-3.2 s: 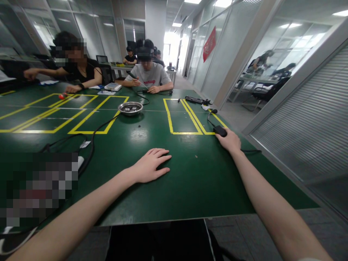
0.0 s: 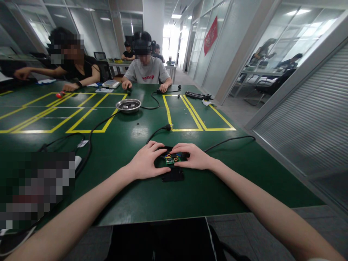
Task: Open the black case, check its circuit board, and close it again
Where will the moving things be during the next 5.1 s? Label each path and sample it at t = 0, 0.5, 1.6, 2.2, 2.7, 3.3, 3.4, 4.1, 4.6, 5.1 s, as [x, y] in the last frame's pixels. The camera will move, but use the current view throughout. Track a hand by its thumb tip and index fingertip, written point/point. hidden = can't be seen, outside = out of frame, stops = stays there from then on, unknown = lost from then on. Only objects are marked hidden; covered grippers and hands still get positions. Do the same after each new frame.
black plastic case base: [173, 175] [173, 175] [173, 175] [173, 175] [173, 175] [173, 175] [173, 175] [170, 171] [170, 171] [170, 165]
green circuit board with black power cord: [173, 159] [172, 160] [169, 156] [168, 157] [168, 162] [168, 169] [168, 169] [169, 169] [169, 169] [169, 163]
left hand: [169, 170]/[169, 152] [163, 162]/[164, 162] [161, 156]/[164, 154] [161, 159]/[161, 158] [161, 166]/[158, 163] [162, 174]/[155, 171] [161, 174]/[156, 169] [158, 172]/[160, 171] [160, 172]/[159, 174] [158, 165]/[157, 166]
right hand: [174, 165]/[168, 156] [174, 171]/[169, 157] [179, 154]/[178, 150] [179, 158]/[180, 159] [179, 161]/[181, 162] [179, 167]/[182, 168] [179, 167]/[182, 167] [179, 169]/[183, 169] [177, 167]/[182, 168] [177, 162]/[181, 163]

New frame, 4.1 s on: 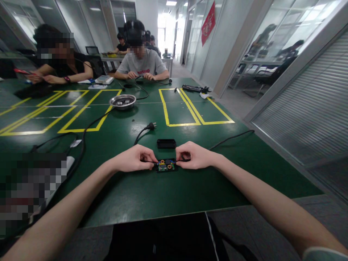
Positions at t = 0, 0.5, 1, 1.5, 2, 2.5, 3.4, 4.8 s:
black plastic case lid: [166, 144] [166, 144] [166, 144] [166, 144] [164, 144] [164, 145] [165, 146] [166, 152]
black plastic case base: [166, 167] [167, 168] [166, 161] [166, 156] stops
green circuit board with black power cord: [166, 165] [166, 166] [166, 159] [166, 153] [166, 154] [166, 154] [166, 154] hidden
left hand: [155, 169]/[157, 167] [157, 169]/[156, 170] [155, 162]/[154, 163] [156, 157]/[154, 157] [158, 161]/[155, 159] [155, 148]/[157, 142] [156, 151]/[160, 146] [163, 157]/[163, 153]
right hand: [177, 165]/[181, 165] [175, 162]/[179, 164] [174, 157]/[179, 158] [173, 151]/[172, 139] [174, 151]/[171, 148] [174, 147]/[168, 141] [172, 148]/[168, 145] [167, 157]/[162, 150]

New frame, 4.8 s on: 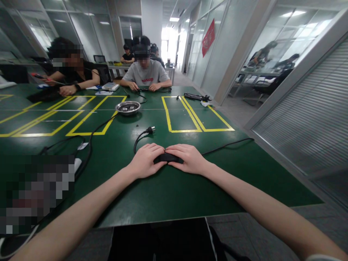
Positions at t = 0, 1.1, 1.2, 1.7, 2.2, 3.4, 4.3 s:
black plastic case lid: [169, 157] [169, 156] [170, 156] [167, 155] [171, 160] [222, 125] [225, 124]
black plastic case base: [169, 161] [169, 160] [170, 160] [167, 159] [171, 164] [221, 128] [219, 130]
right hand: [169, 162]/[164, 155] [172, 163]/[170, 155] [173, 162]/[169, 155] [171, 158]/[166, 153] [170, 167]/[161, 152] [219, 126]/[224, 124] [223, 125]/[227, 123]

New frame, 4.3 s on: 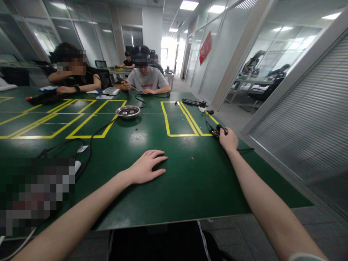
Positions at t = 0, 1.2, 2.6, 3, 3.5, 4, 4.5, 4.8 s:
black plastic case lid: [221, 129] hidden [163, 151] stops
black plastic case base: [216, 135] hidden [167, 182] stops
green circuit board with black power cord: [215, 133] hidden [173, 165] [172, 165] [168, 164] [167, 166] stops
left hand: [165, 171]/[168, 160] [166, 172]/[170, 160] [167, 180]/[172, 159] [169, 169]/[169, 164] [165, 168]/[165, 162] [164, 169]/[162, 165] [163, 169]/[159, 168] [163, 169]/[159, 167]

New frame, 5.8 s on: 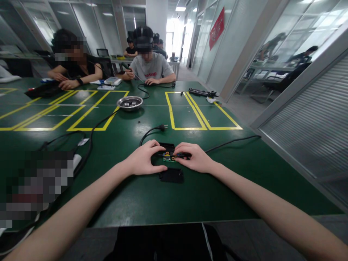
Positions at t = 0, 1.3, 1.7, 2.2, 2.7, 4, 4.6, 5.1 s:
black plastic case base: [171, 175] [169, 169] [166, 165] [169, 162] stops
green circuit board with black power cord: [169, 157] [168, 166] [167, 162] [169, 159] stops
left hand: [166, 169]/[167, 151] [164, 173]/[161, 168] [163, 168]/[158, 162] [156, 151]/[151, 158] [160, 150]/[155, 158] [160, 152]/[166, 146] [162, 172]/[165, 146] [163, 169]/[165, 148]
right hand: [175, 159]/[172, 158] [174, 167]/[173, 169] [174, 163]/[170, 164] [176, 151]/[174, 154] [176, 153]/[175, 153] [179, 152]/[170, 140] [173, 152]/[165, 146] [176, 152]/[166, 148]

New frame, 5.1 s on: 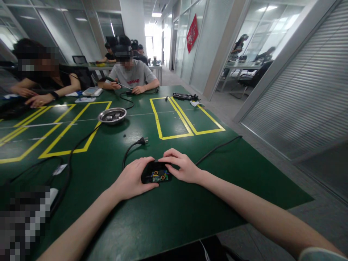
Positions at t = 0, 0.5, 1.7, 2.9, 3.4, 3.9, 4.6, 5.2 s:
black plastic case lid: [156, 166] [159, 174] [161, 175] [162, 174] [165, 173] [165, 171] [165, 169] [195, 125]
black plastic case base: [159, 178] [159, 179] [160, 181] [162, 179] [165, 179] [164, 177] [164, 174] [193, 128]
left hand: [155, 184]/[155, 161] [157, 183]/[154, 175] [95, 181]/[76, 173] [160, 186]/[160, 170] [164, 180]/[163, 164] [164, 178]/[163, 162] [164, 173]/[163, 166] [165, 179]/[169, 167]
right hand: [166, 165]/[155, 162] [164, 176]/[160, 175] [166, 180]/[159, 176] [165, 179]/[159, 172] [166, 179]/[164, 174] [167, 179]/[163, 172] [167, 176]/[164, 167] [194, 128]/[194, 125]

